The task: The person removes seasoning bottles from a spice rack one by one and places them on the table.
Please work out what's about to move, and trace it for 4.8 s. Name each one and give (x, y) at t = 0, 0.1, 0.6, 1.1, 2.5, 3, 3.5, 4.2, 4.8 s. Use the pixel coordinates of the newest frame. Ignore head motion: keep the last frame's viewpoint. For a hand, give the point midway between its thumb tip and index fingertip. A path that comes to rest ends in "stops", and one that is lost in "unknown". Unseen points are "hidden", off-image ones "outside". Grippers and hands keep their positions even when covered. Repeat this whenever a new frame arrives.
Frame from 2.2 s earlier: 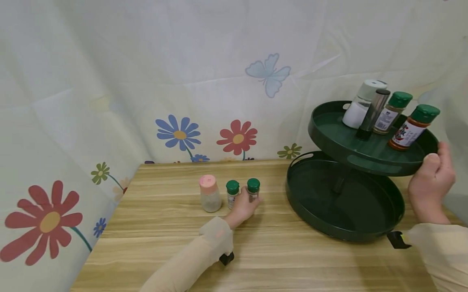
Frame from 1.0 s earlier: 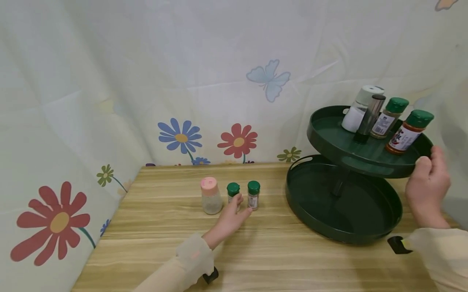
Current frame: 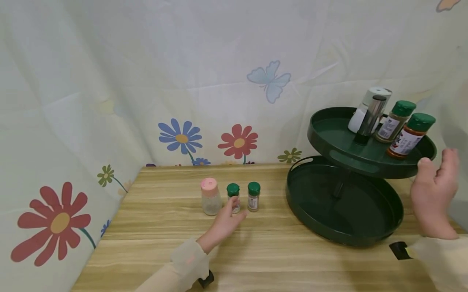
right hand: (436, 154) (445, 150) unknown

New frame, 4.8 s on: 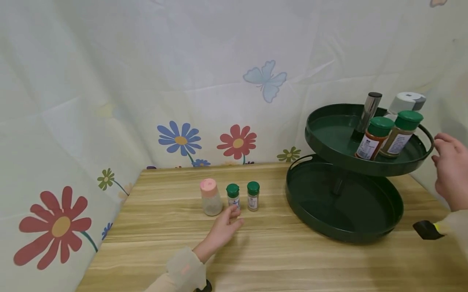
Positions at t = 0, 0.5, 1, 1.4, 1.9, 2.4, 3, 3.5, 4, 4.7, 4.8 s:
left hand: (244, 210) (245, 211) (245, 212) (247, 213) (247, 213) (246, 214) (246, 214) (250, 212) (257, 209) (269, 200) (272, 198)

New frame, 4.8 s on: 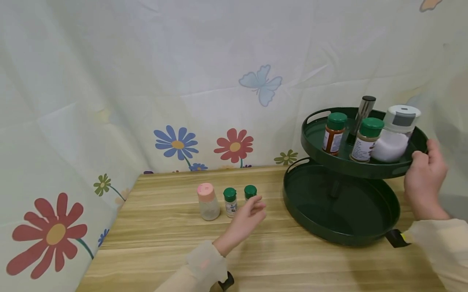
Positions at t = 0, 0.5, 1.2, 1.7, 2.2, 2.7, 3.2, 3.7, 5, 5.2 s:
left hand: (267, 201) (276, 186) (286, 176) (292, 168) (298, 159) (303, 152) (312, 145) (317, 138) (330, 129) (332, 129)

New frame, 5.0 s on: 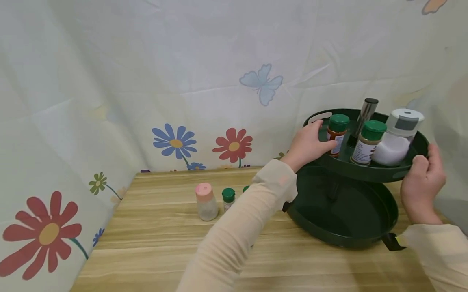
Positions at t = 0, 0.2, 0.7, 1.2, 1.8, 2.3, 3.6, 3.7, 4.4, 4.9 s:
green-capped red spice bottle: (336, 135) (336, 135) (336, 135) (336, 136) (335, 135) (334, 132) (324, 125) (323, 126) (303, 129) (293, 138)
left hand: (331, 131) (334, 131) (338, 137) (340, 138) (340, 138) (339, 133) (331, 122) (331, 121) (310, 126) (301, 135)

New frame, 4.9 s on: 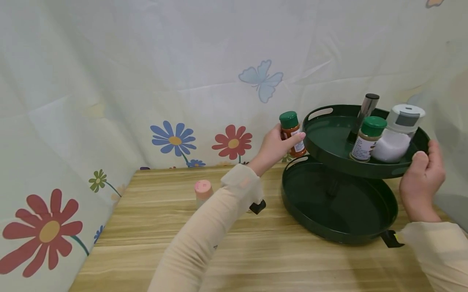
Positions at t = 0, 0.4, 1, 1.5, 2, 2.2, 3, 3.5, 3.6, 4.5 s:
green-capped red spice bottle: (293, 135) (287, 146) (279, 160) (274, 172) (269, 186) (267, 190) (260, 203) (259, 208) (259, 208) (255, 212)
left hand: (300, 131) (294, 143) (288, 158) (283, 171) (279, 184) (277, 188) (270, 201) (268, 205) (267, 206) (264, 209)

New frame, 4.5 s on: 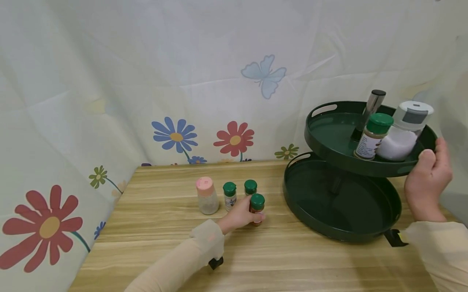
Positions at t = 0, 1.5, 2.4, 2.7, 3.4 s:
left hand: (266, 207) (262, 207) (257, 206) (255, 206) (254, 202)

